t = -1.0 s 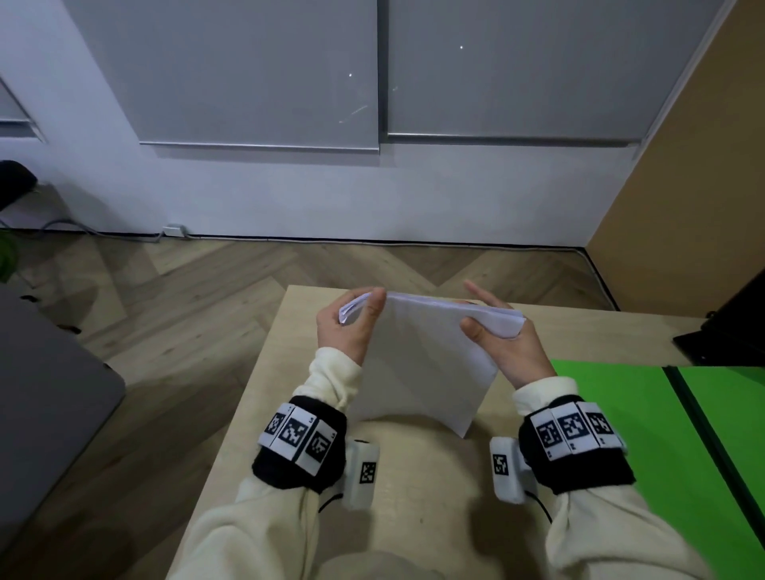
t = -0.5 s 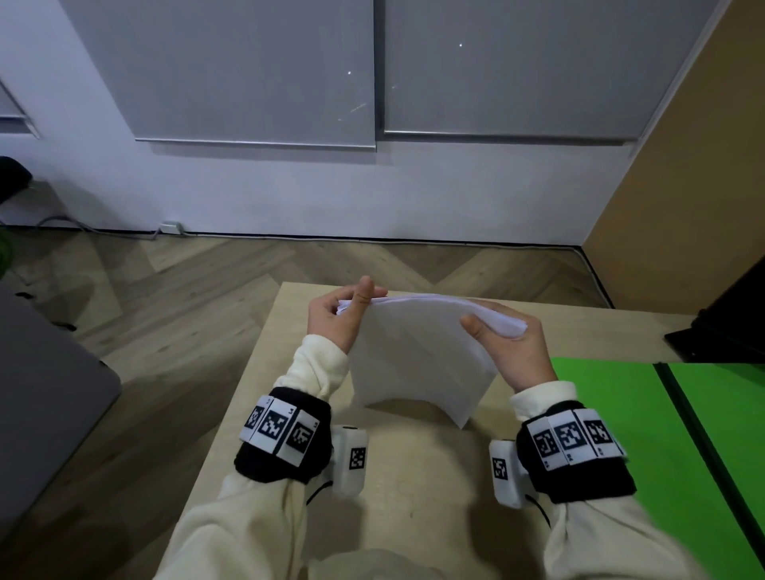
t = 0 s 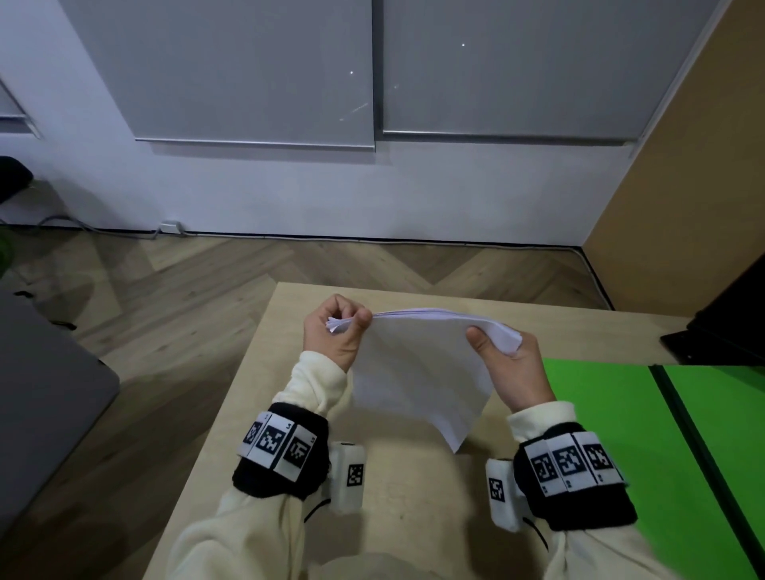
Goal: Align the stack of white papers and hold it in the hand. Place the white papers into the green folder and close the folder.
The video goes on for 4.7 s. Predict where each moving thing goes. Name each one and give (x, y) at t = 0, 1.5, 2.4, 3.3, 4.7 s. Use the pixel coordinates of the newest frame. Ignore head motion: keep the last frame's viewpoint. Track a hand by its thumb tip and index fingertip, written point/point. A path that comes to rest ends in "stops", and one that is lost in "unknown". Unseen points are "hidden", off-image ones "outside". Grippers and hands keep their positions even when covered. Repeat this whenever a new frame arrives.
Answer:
stack of white papers: (421, 368) (442, 393) (694, 476) (641, 453) (524, 425)
green folder with black spine: (691, 452) (691, 452) (691, 452) (495, 431) (425, 420)
left hand: (374, 307)/(349, 320) (405, 367)/(396, 364) (563, 457)/(550, 458) (464, 370)/(456, 364) (469, 371)/(448, 350)
right hand: (467, 329)/(463, 329) (475, 400)/(479, 389) (752, 486)/outside (701, 458)/(717, 458) (522, 368)/(526, 364)

